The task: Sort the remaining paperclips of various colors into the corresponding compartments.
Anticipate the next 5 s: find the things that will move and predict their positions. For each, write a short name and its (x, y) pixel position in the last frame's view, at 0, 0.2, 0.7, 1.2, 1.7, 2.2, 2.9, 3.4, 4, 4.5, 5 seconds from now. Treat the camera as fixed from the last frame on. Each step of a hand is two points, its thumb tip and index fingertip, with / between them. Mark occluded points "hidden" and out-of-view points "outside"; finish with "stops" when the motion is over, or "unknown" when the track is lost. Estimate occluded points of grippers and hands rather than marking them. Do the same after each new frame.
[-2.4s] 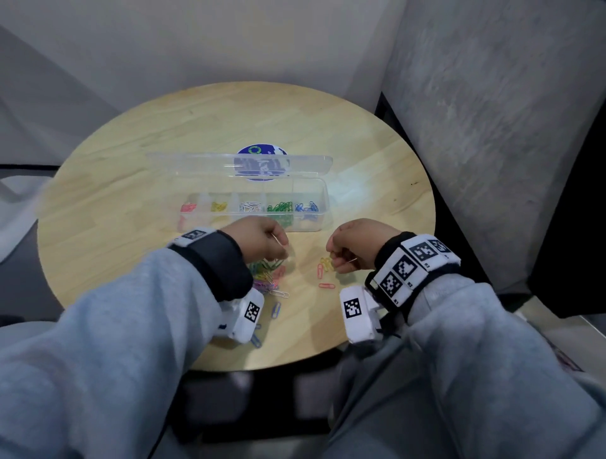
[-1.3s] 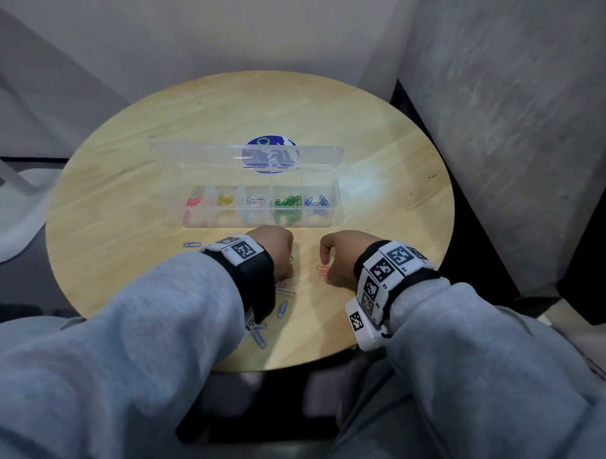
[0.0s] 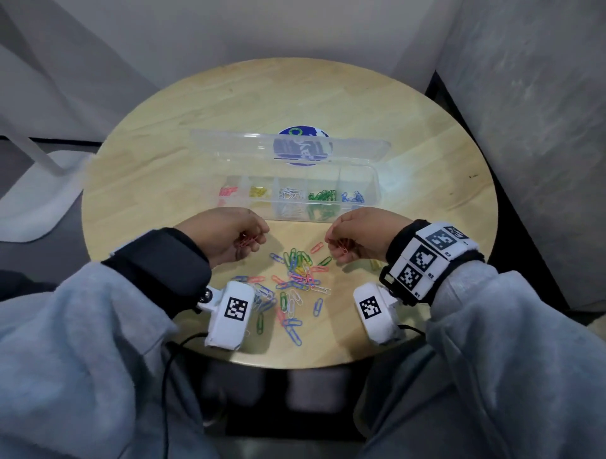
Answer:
bunch of pink paperclips: (247, 238) hidden hidden hidden (256, 240) hidden hidden (276, 236) (260, 240) hidden hidden
bunch of pink paperclips: (345, 249) (345, 249) (344, 248) (342, 247) (341, 246) hidden hidden (326, 248) (348, 221) hidden hidden
left hand: (256, 229)/(265, 231) (242, 225)/(251, 227) (265, 273)/(258, 269) (265, 270)/(259, 275) (258, 228)/(258, 225) (272, 271)/(276, 274) (277, 277)/(271, 277) (271, 241)/(260, 229) (274, 229)/(273, 231) (282, 269)/(286, 264) (277, 314)/(283, 312)
right hand: (327, 238)/(332, 242) (310, 232)/(333, 239) (323, 250)/(314, 244) (324, 255)/(330, 255) (332, 244)/(319, 242) (316, 273)/(330, 262) (324, 271)/(320, 267) (325, 255)/(332, 248) (337, 208)/(329, 212) (309, 139)/(292, 125) (307, 235)/(327, 234)

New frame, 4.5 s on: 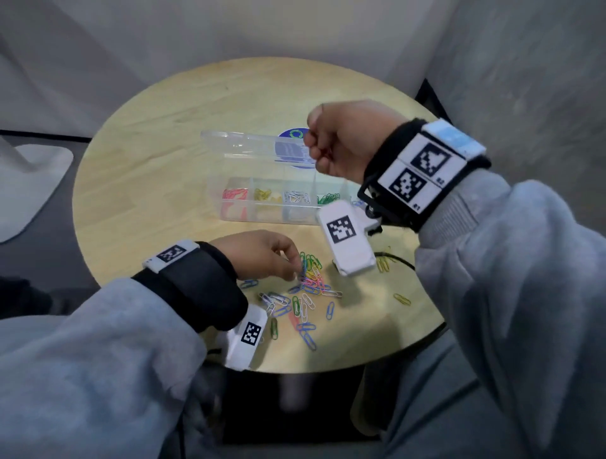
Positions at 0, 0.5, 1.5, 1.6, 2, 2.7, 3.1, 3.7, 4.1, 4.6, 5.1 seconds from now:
bunch of pink paperclips: hidden hidden hidden hidden hidden hidden (245, 224) hidden hidden hidden (211, 180)
bunch of pink paperclips: hidden hidden hidden (368, 257) (345, 263) (339, 260) (344, 260) (352, 259) (361, 259) hidden hidden
left hand: (295, 274)/(301, 269) (290, 320)/(297, 317) (293, 321)/(302, 315) (293, 321)/(304, 317) (291, 317)/(289, 314) (289, 293)/(284, 289) (257, 216)/(251, 210) (295, 262)/(296, 261) (316, 279)/(326, 277) (298, 254)/(294, 253) (222, 164)/(216, 166)
right hand: (328, 146)/(316, 132) (319, 240)/(340, 239) (330, 263)/(344, 261) (341, 254)/(354, 249) (343, 257)/(331, 260) (337, 281)/(333, 282) (339, 294)/(328, 291) (348, 248)/(346, 245) (357, 246)/(347, 244) (324, 278)/(323, 278) (307, 274)/(313, 273)

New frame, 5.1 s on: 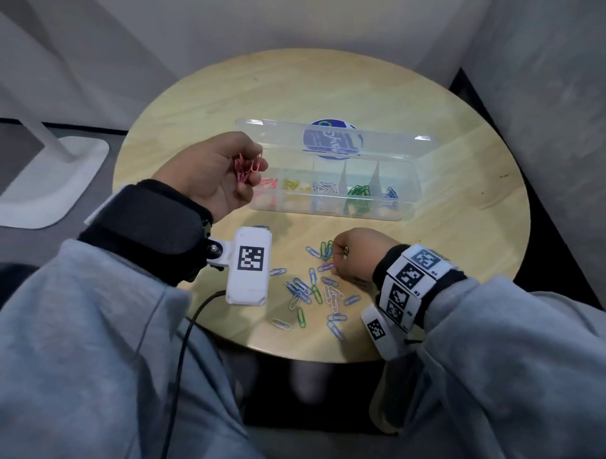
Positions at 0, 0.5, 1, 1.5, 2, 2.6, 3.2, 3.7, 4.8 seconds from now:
bunch of pink paperclips: (246, 167) (258, 187) (236, 176) (221, 179) (251, 166) hidden hidden hidden hidden
bunch of pink paperclips: hidden hidden (352, 224) (313, 173) hidden hidden hidden hidden hidden
bunch of blue paperclips: hidden hidden hidden hidden hidden hidden hidden (339, 216) (324, 253)
left hand: (257, 151)/(253, 153) (265, 172)/(283, 163) (230, 192)/(254, 159) (220, 188)/(232, 162) (238, 164)/(250, 134) (230, 212)/(232, 212) (236, 258)/(236, 255) (243, 213)/(265, 211) (266, 232)/(265, 224)
right hand: (334, 266)/(342, 265) (351, 269)/(350, 271) (355, 233)/(363, 223) (311, 166)/(297, 159) (276, 158)/(264, 151) (340, 228)/(332, 228) (314, 250)/(311, 251) (337, 223)/(330, 217) (316, 267)/(320, 265)

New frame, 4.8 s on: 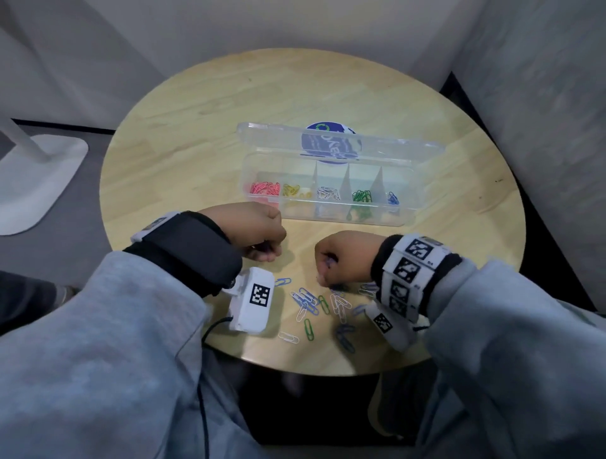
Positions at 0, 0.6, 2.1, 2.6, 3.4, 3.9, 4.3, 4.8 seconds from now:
bunch of blue paperclips: (264, 247) hidden (288, 247) hidden hidden (323, 232) (299, 230) (312, 220)
bunch of blue paperclips: (330, 262) hidden hidden hidden (389, 277) (391, 262) (393, 251) (395, 236)
left hand: (270, 241)/(271, 234) (278, 283)/(279, 276) (302, 233)/(304, 244) (318, 288)/(324, 282) (319, 288)/(309, 282) (319, 241)/(322, 231) (311, 213)/(323, 217) (298, 224)/(331, 205)
right hand: (322, 277)/(326, 274) (360, 266)/(354, 276) (358, 260)/(351, 257) (346, 286)/(346, 284) (378, 270)/(373, 281) (375, 287)/(367, 283) (381, 262)/(389, 261) (387, 218)/(382, 223)

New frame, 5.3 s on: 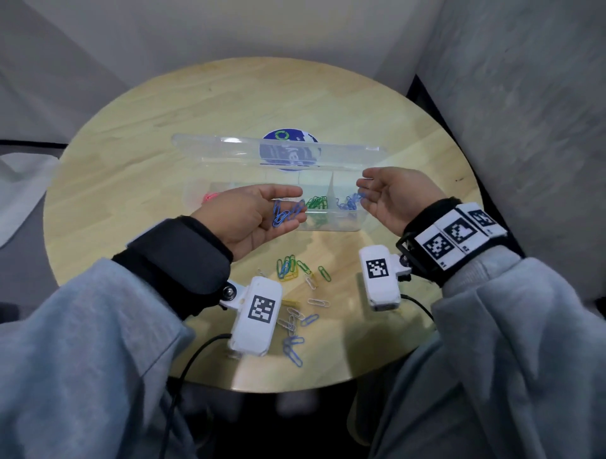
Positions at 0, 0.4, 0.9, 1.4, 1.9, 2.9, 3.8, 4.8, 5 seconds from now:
bunch of blue paperclips: (287, 212) (349, 187) hidden hidden hidden hidden hidden hidden hidden
bunch of yellow paperclips: hidden hidden hidden hidden hidden (381, 282) (287, 233) hidden hidden
bunch of yellow paperclips: hidden (378, 264) (376, 265) (373, 268) (365, 270) hidden hidden hidden hidden
left hand: (264, 230)/(301, 198) (333, 191)/(358, 170) (338, 195)/(361, 184) (302, 272)/(310, 263) (311, 279)/(314, 275) (381, 289)/(381, 272) (285, 226)/(288, 226) (289, 275)/(293, 271) (287, 274)/(289, 270)
right hand: (367, 183)/(356, 183) (403, 233)/(396, 235) (373, 271)/(374, 249) (372, 272)/(371, 256) (377, 268)/(372, 272) (410, 271)/(409, 268) (375, 274)/(380, 273) (351, 290)/(355, 286) (346, 276)/(348, 269)

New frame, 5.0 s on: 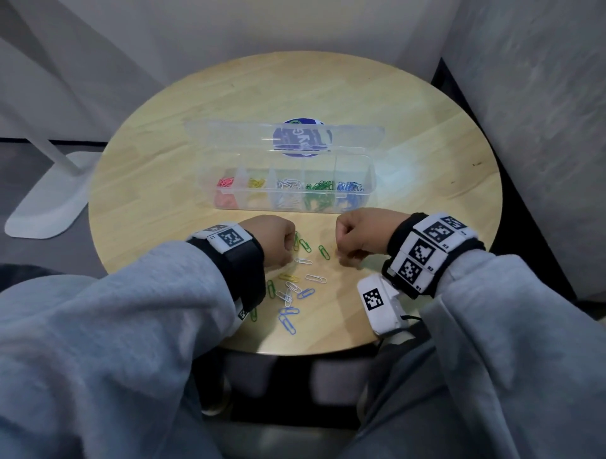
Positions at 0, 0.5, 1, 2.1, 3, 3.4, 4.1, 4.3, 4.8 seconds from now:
bunch of yellow paperclips: hidden hidden hidden hidden (216, 179) (238, 147) hidden hidden hidden
left hand: (288, 251)/(289, 246) (277, 254)/(278, 247) (260, 254)/(256, 255) (285, 276)/(289, 271) (229, 170)/(227, 172) (241, 154)/(234, 156) (252, 176)/(255, 171) (262, 238)/(252, 234) (262, 246)/(261, 250)
right hand: (343, 252)/(343, 245) (306, 247)/(317, 246) (306, 246)/(297, 249) (312, 255)/(313, 250) (283, 168)/(268, 165) (265, 152)/(258, 150) (317, 249)/(313, 244) (315, 269)/(312, 255) (316, 267)/(319, 268)

